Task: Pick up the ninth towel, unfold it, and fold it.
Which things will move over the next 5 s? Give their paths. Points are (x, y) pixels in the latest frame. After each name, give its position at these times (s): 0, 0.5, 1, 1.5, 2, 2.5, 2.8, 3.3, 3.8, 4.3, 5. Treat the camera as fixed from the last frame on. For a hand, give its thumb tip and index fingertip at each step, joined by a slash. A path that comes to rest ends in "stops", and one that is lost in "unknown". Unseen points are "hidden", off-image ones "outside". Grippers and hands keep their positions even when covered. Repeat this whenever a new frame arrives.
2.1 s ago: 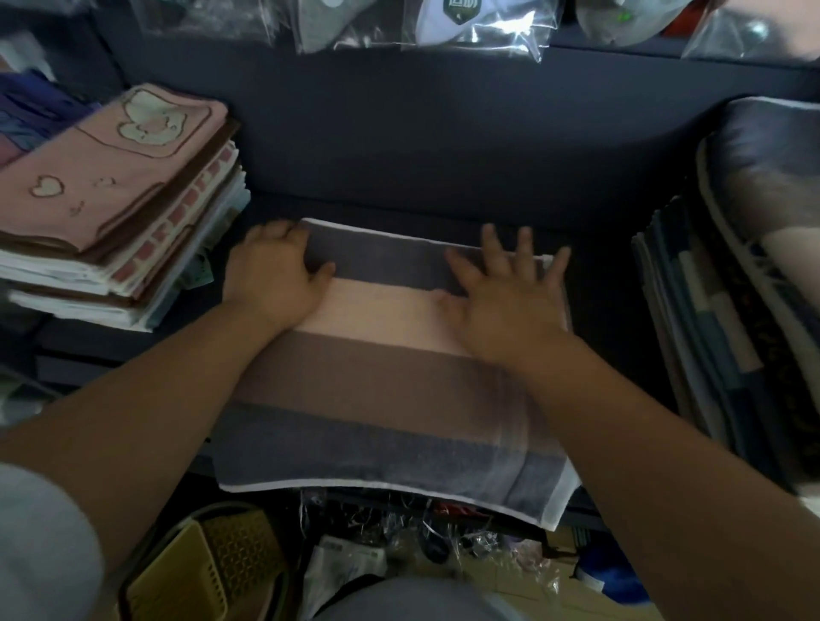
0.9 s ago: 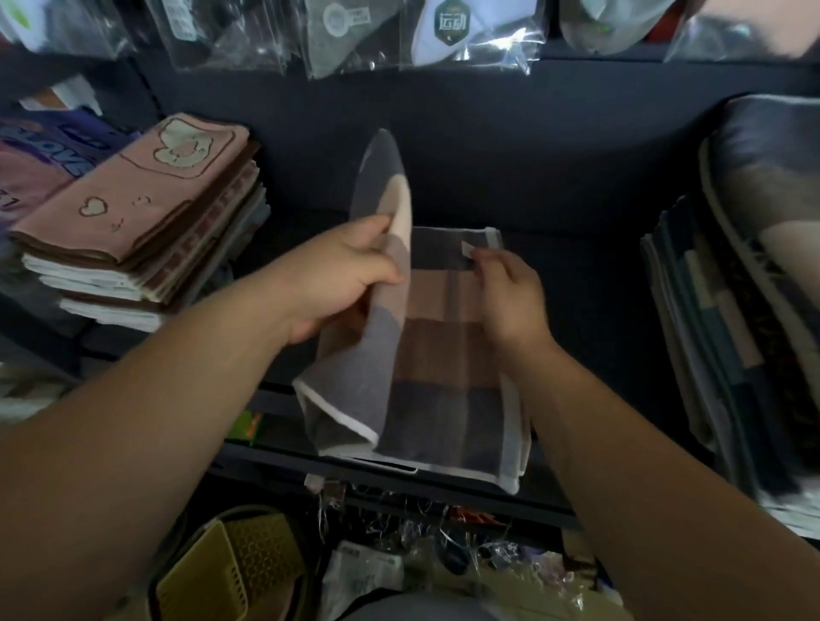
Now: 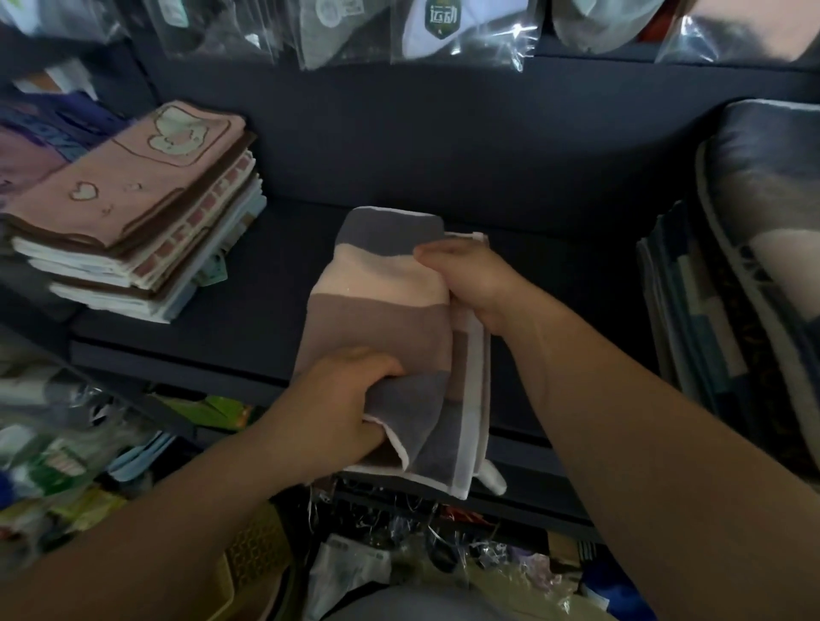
gray, peach and brown striped towel: (387, 335) (369, 333) (327, 307) (402, 333) (325, 308) (306, 322) (308, 319) (330, 321) (332, 329) (305, 312) (296, 309)
left hand: (395, 416)/(408, 392) (256, 333)/(284, 329) (188, 275)/(206, 264) (374, 421)/(391, 399) (158, 266)/(172, 232) (129, 301)/(141, 282) (186, 314)/(141, 299) (327, 471)/(365, 380) (309, 314)/(312, 318) (175, 158)/(198, 172) (194, 174)/(208, 186)
right hand: (415, 253)/(410, 254) (369, 168)/(360, 194) (401, 148)/(384, 158) (492, 270)/(483, 270) (393, 181)/(417, 154) (292, 302)/(308, 267) (286, 314)/(285, 272) (423, 298)/(430, 293) (486, 236)/(470, 262) (321, 302)/(331, 283) (300, 262)/(315, 253)

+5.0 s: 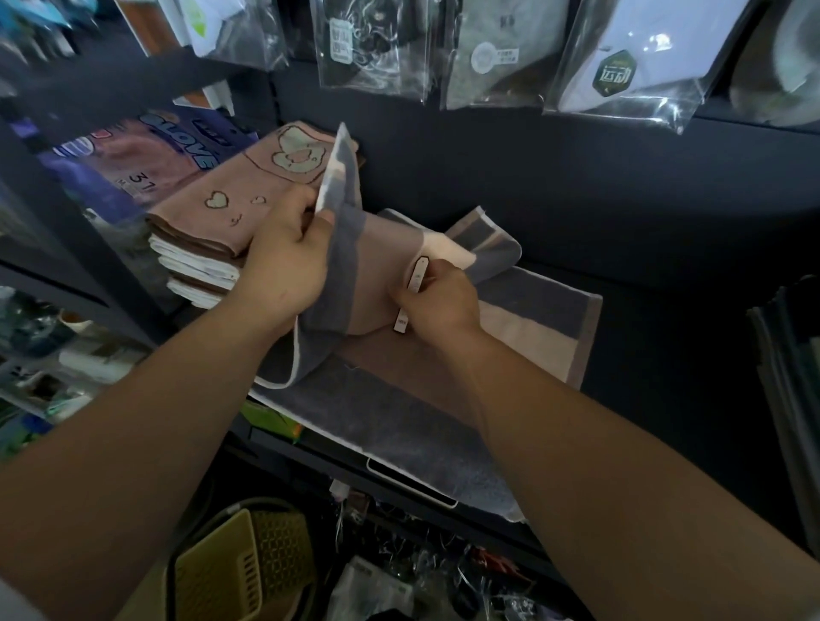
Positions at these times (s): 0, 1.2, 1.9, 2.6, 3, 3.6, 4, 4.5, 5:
gray, peach and brown striped towel: (391, 335) (418, 338) (418, 345) (438, 363) (436, 361) (445, 365) (437, 364) (470, 377) (454, 364)
left hand: (329, 198)/(336, 210) (518, 469)/(466, 413) (470, 436)/(459, 441) (482, 519)/(481, 501) (482, 540)/(466, 518) (388, 363)/(364, 307) (378, 336)/(335, 292) (403, 295)/(380, 291) (379, 280)/(401, 252)
right hand: (397, 288)/(410, 280) (463, 282)/(454, 268) (521, 245)/(506, 253) (593, 298)/(586, 300) (596, 330)/(607, 328) (488, 361)/(517, 306) (467, 348)/(498, 299) (506, 376)/(538, 314) (475, 366)/(511, 308)

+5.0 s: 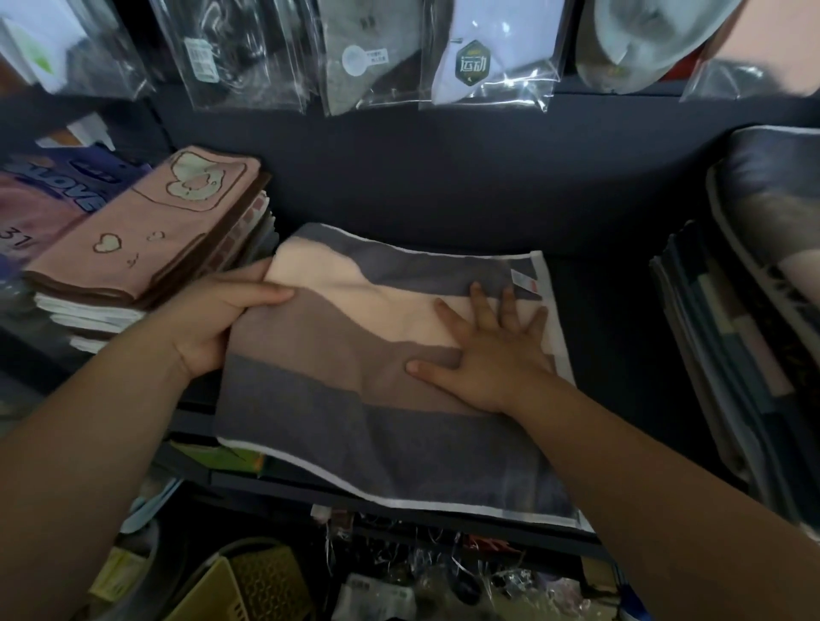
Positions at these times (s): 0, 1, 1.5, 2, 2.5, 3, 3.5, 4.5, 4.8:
gray, peach and brown striped towel: (391, 365) (460, 373) (474, 388) (437, 386) (443, 387) (458, 391) (460, 383) (465, 397) (475, 405)
left hand: (295, 297)/(315, 265) (480, 360)/(493, 358) (480, 409)/(464, 401) (396, 488)/(364, 504) (400, 502)/(403, 502) (437, 463)/(423, 449) (495, 453)/(470, 335) (446, 300)/(423, 284) (439, 314)/(431, 287)
right hand: (412, 362)/(440, 298) (516, 371)/(523, 358) (522, 423)/(557, 399) (531, 465)/(531, 456) (552, 447)/(558, 439) (578, 452)/(578, 450) (599, 490)/(614, 476) (515, 420)/(551, 413) (544, 422)/(566, 418)

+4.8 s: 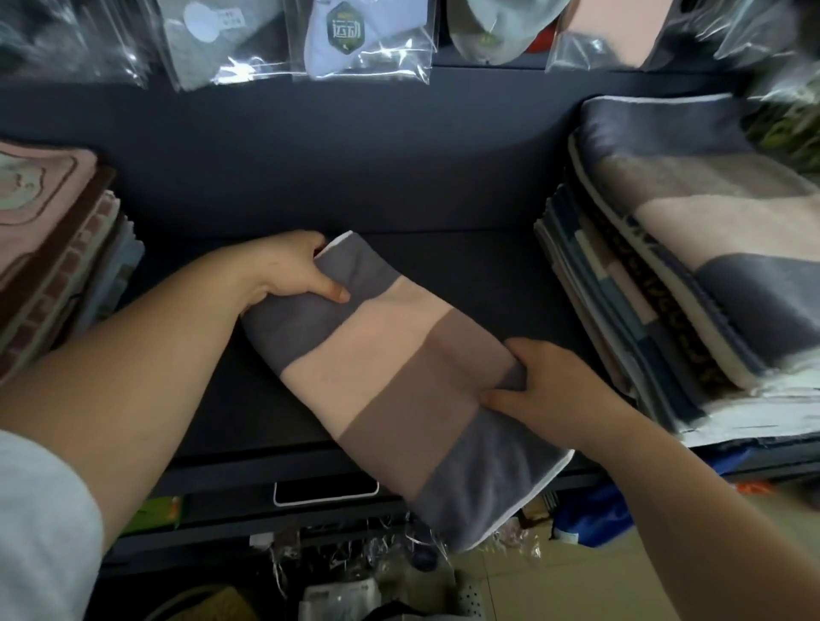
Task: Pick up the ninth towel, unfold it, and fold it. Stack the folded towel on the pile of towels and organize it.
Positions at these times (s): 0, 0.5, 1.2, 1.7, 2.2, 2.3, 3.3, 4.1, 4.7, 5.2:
gray, peach and brown striped towel: (407, 388) (479, 387) (776, 310) (787, 319) (760, 237) (730, 237) (779, 221) (702, 227) (534, 232) (388, 236)
stack of folded striped towels: (692, 275) (692, 275) (692, 275) (692, 275) (692, 275) (692, 275) (692, 275) (717, 357) (560, 381) (402, 402)
left hand: (354, 304)/(340, 277) (399, 266)/(410, 240) (741, 159)/(718, 144) (601, 198)/(596, 204) (638, 103)/(611, 85) (629, 110)/(603, 96) (731, 181)/(621, 168) (670, 243)/(639, 210) (448, 277)/(413, 207) (308, 315)/(303, 256)
right hand: (474, 389)/(492, 381) (559, 411)/(595, 413) outside outside outside outside outside (756, 238)/(749, 193) (618, 256)/(614, 169) (453, 285)/(470, 204)

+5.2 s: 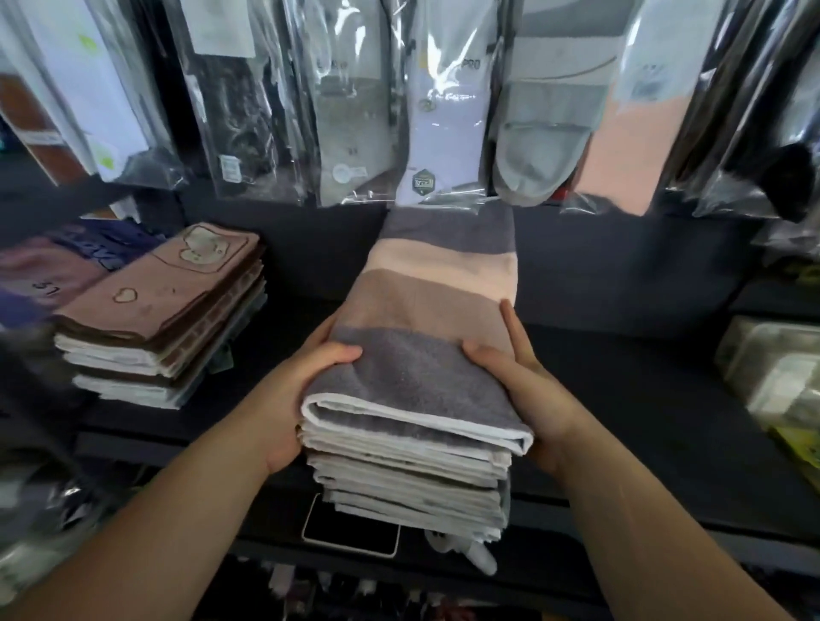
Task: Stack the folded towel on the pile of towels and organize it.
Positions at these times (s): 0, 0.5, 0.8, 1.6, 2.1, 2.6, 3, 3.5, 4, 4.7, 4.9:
gray, peach and brown striped towel: (425, 310) (284, 291) (265, 293) (301, 304) (268, 300) (276, 298) (276, 300) (274, 296) (282, 294) (310, 295) (300, 298)
stack of folded striped towels: (413, 429) (243, 407) (221, 396) (269, 408) (242, 414) (256, 416) (267, 412) (273, 404) (274, 407) (293, 406) (282, 411)
left hand: (361, 350)/(368, 315) (212, 330)/(225, 305) (235, 263)/(251, 235) (280, 337)/(286, 271) (211, 376)/(204, 326) (144, 387)/(198, 356) (94, 368)/(183, 339) (172, 337)/(218, 334) (228, 334)/(244, 277) (309, 348)/(294, 267) (290, 374)/(289, 271)
right hand: (461, 348)/(495, 297) (298, 323)/(360, 278) (269, 277)/(290, 244) (353, 250)/(399, 234) (263, 421)/(281, 346) (339, 399)/(363, 359) (383, 389)/(400, 347) (355, 327)/(379, 329) (302, 335)/(368, 280) (323, 257)/(349, 231) (328, 253)/(354, 234)

